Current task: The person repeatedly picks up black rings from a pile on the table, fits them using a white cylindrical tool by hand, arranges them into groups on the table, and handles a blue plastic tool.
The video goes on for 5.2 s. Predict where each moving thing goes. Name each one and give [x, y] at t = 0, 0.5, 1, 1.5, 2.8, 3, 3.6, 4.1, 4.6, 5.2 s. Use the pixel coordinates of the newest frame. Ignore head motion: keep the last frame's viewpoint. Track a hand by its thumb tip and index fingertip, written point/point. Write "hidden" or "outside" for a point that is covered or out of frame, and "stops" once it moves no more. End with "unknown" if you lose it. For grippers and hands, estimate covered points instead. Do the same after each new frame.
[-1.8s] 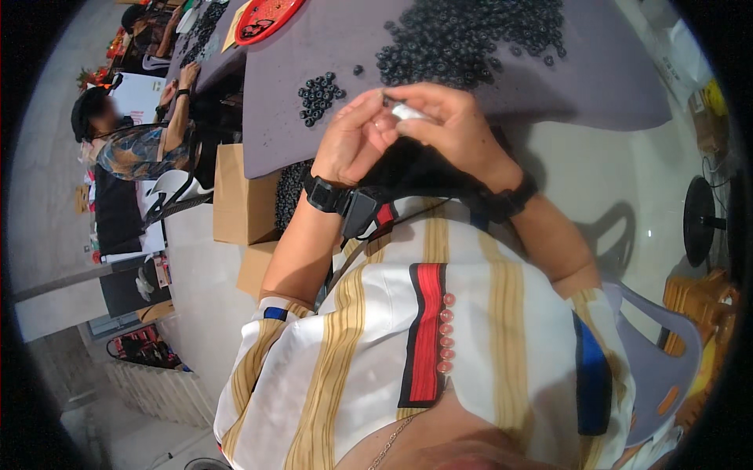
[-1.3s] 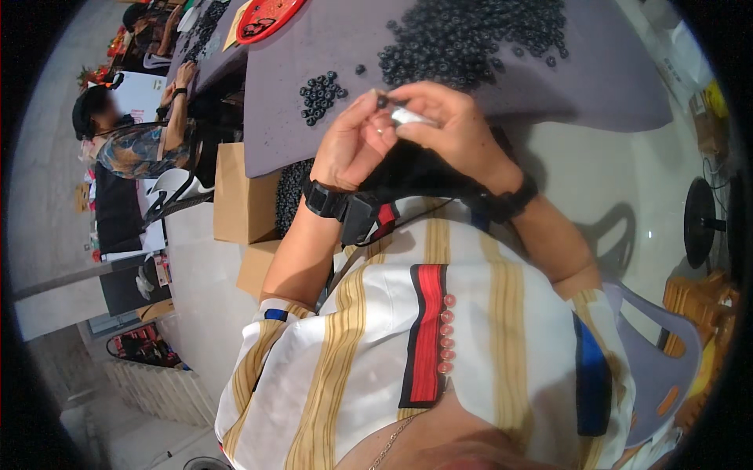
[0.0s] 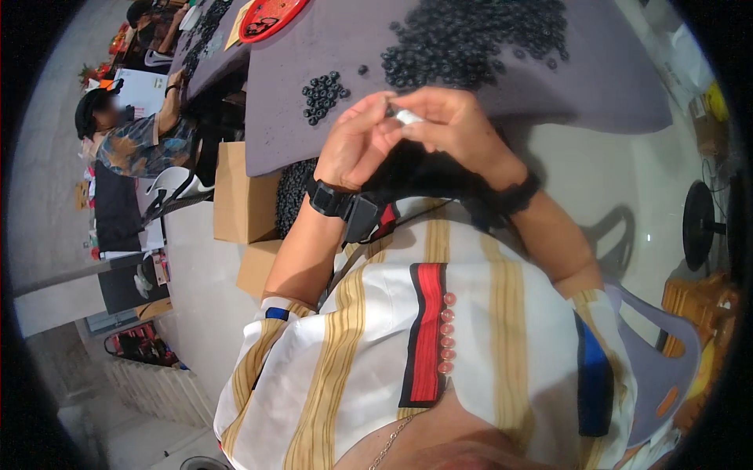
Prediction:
white and blue hand tool: [409, 119] [412, 116] [438, 93] [441, 91] [414, 106] [414, 105] [414, 107] [418, 119] [418, 119] [415, 128]
small black ring: hidden hidden hidden hidden [395, 92] [398, 91] [395, 94] [396, 109] [396, 110] [394, 119]
left hand: [378, 101]/[393, 93] [379, 99]/[395, 94] [363, 63]/[362, 52] [371, 67]/[375, 55] [384, 90]/[396, 86] [388, 92]/[398, 87] [381, 91]/[398, 93] [384, 102]/[402, 107] [385, 106]/[404, 108] [385, 112]/[407, 116]
right hand: [406, 130]/[393, 107] [407, 124]/[398, 106] [432, 97]/[423, 78] [433, 94]/[424, 76] [414, 112]/[405, 97] [414, 114]/[404, 99] [411, 115]/[399, 87] [417, 127]/[398, 103] [416, 128]/[399, 108] [412, 139]/[398, 119]

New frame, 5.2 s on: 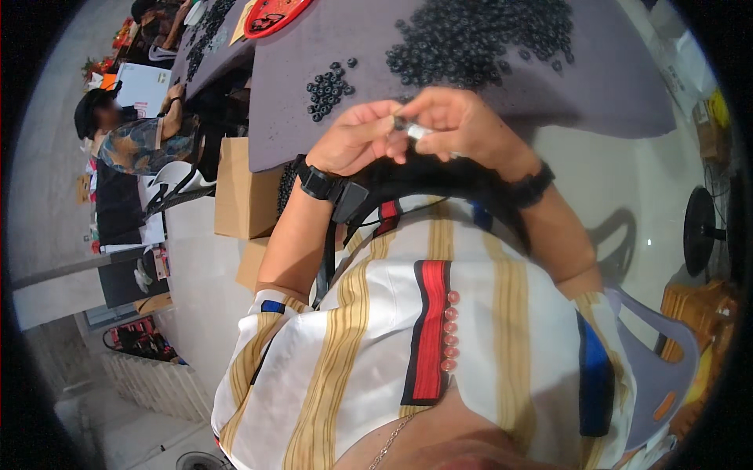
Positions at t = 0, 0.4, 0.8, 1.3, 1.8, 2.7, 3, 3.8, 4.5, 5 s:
white and blue hand tool: [420, 133] [446, 109] [448, 90] [435, 85] [420, 109] [413, 123] stops
small black ring: hidden hidden hidden [401, 85] [389, 93] [390, 105] [389, 104] [392, 107] [393, 114] [394, 114]
left hand: [391, 116]/[412, 120] [343, 84]/[341, 78] [401, 88]/[398, 76] [396, 93]/[391, 83] [375, 90]/[390, 84] [377, 99]/[387, 100] [374, 99]/[384, 99] [380, 101]/[390, 99] [381, 105]/[393, 97] [382, 107]/[395, 98]
right hand: [417, 143]/[403, 123] [433, 102]/[428, 90] [438, 87]/[430, 74] [433, 93]/[427, 73] [420, 120]/[410, 89] [409, 134]/[396, 102] [409, 132]/[394, 101] [413, 130]/[398, 107] stops

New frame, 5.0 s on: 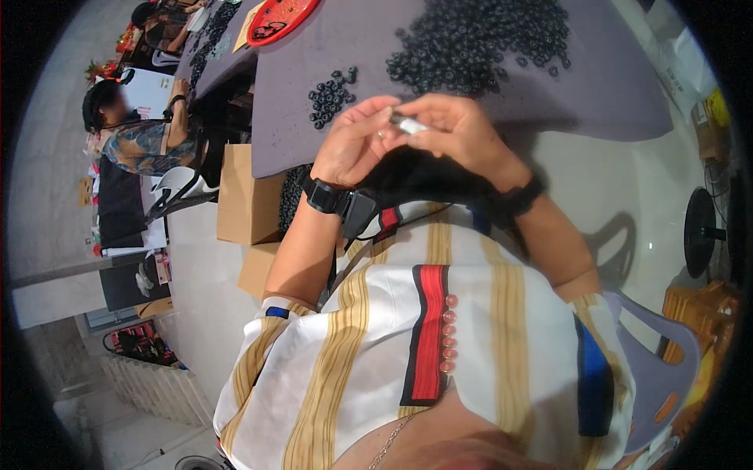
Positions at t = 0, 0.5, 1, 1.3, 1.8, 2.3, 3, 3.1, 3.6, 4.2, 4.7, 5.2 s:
white and blue hand tool: [413, 127] [413, 129] [412, 133] [432, 104] [431, 102] [432, 101] [427, 102] [424, 106] [413, 121] [413, 126] [412, 123] [412, 130]
small black ring: hidden hidden hidden hidden hidden hidden [394, 86] [392, 91] [394, 107] [391, 109] [393, 113] [393, 116]
left hand: [383, 111]/[397, 102] [383, 112]/[396, 106] [383, 118]/[394, 110] [359, 72]/[360, 70] [345, 76]/[351, 65] [392, 89]/[393, 72] [388, 87]/[391, 90] [382, 85]/[394, 94] [380, 102]/[399, 107] [377, 105]/[399, 110] [380, 104]/[402, 111] [381, 106]/[399, 118]
right hand: [411, 135]/[397, 114] [411, 138]/[397, 116] [413, 143]/[397, 124] [428, 115]/[420, 96] [428, 112]/[422, 94] [428, 110]/[424, 93] [426, 113]/[419, 95] [424, 116]/[415, 99] [413, 129]/[399, 100] [411, 136]/[396, 106] [413, 129]/[396, 108] [413, 138]/[396, 114]

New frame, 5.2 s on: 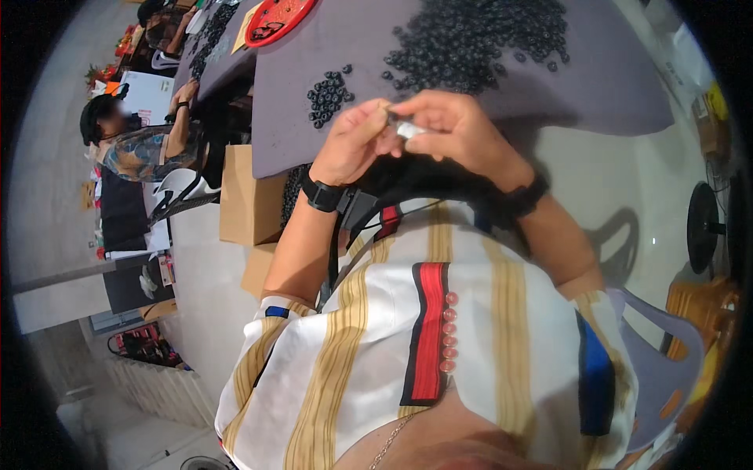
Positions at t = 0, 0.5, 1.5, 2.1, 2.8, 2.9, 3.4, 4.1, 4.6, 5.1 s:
white and blue hand tool: [411, 132] [413, 130] [429, 96] [431, 96] [418, 111] [417, 113] [414, 118] stops
small black ring: hidden hidden hidden [390, 78] [398, 99] [394, 102] [393, 104] [392, 102] [395, 107] [397, 107]
left hand: [379, 107]/[398, 118] [383, 116]/[401, 125] [372, 75]/[375, 63] [381, 80]/[382, 77] [384, 94]/[396, 94] [381, 96]/[394, 92] [379, 97]/[394, 95] [382, 95]/[395, 88] [383, 101]/[395, 92] [384, 102]/[392, 89]
right hand: [412, 140]/[395, 115] [414, 146]/[395, 121] [426, 105]/[419, 88] [429, 105]/[421, 88] [413, 123]/[401, 95] [413, 126]/[400, 97] [410, 131]/[396, 100] [410, 127]/[398, 106] [411, 124]/[398, 103] [413, 130]/[398, 101]

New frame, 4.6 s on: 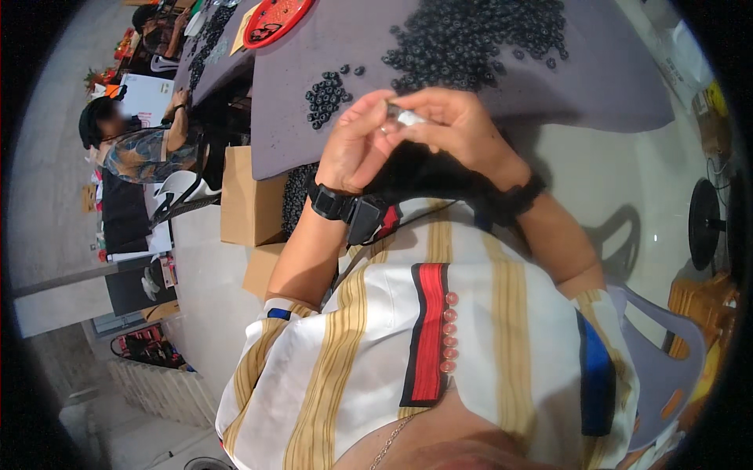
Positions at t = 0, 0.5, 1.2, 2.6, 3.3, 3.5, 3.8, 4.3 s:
white and blue hand tool: [411, 119] [410, 122] [407, 127] [454, 91] [441, 87] [434, 90] [431, 93] [413, 118]
small black ring: hidden hidden hidden hidden hidden hidden [384, 87] [383, 112]
left hand: [380, 104]/[392, 95] [381, 104]/[389, 92] [378, 111]/[389, 99] [362, 68]/[365, 59] [394, 88]/[390, 76] [390, 92]/[389, 79] [383, 95]/[383, 80] [368, 107]/[389, 104]
right hand: [408, 127]/[395, 106] [410, 133]/[395, 104] [407, 137]/[392, 111] [443, 86]/[438, 68] [433, 92]/[427, 73] [429, 98]/[423, 78] [427, 103]/[420, 84] [411, 125]/[399, 105]

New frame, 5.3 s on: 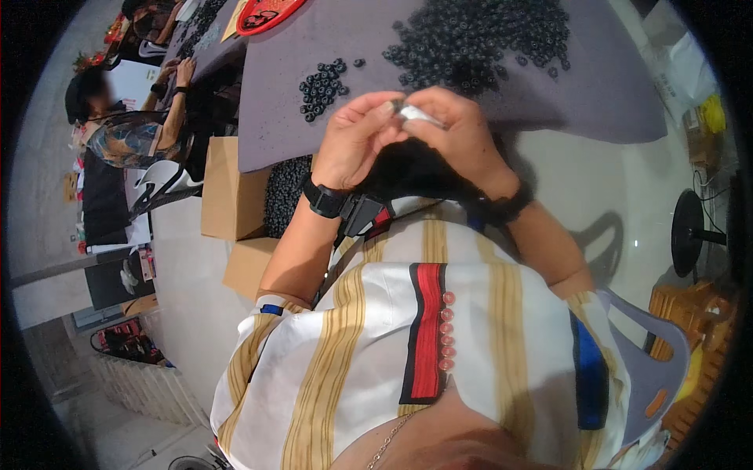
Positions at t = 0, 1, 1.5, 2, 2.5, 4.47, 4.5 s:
white and blue hand tool: [418, 115] [409, 129] [405, 134] [403, 143] [404, 136] [417, 105] [417, 105]
small black ring: [397, 106] [393, 118] [388, 117] [387, 131] [390, 126] hidden hidden
left hand: [384, 102]/[398, 97] [381, 112]/[401, 99] [376, 111]/[396, 98] [373, 125]/[396, 111] [379, 120]/[398, 106] [385, 86]/[401, 78] [386, 86]/[402, 79]
right hand: [408, 124]/[403, 107] [410, 138]/[395, 118] [404, 144]/[392, 120] [403, 154]/[390, 132] [404, 148]/[394, 128] [418, 114]/[411, 92] [417, 115]/[410, 93]

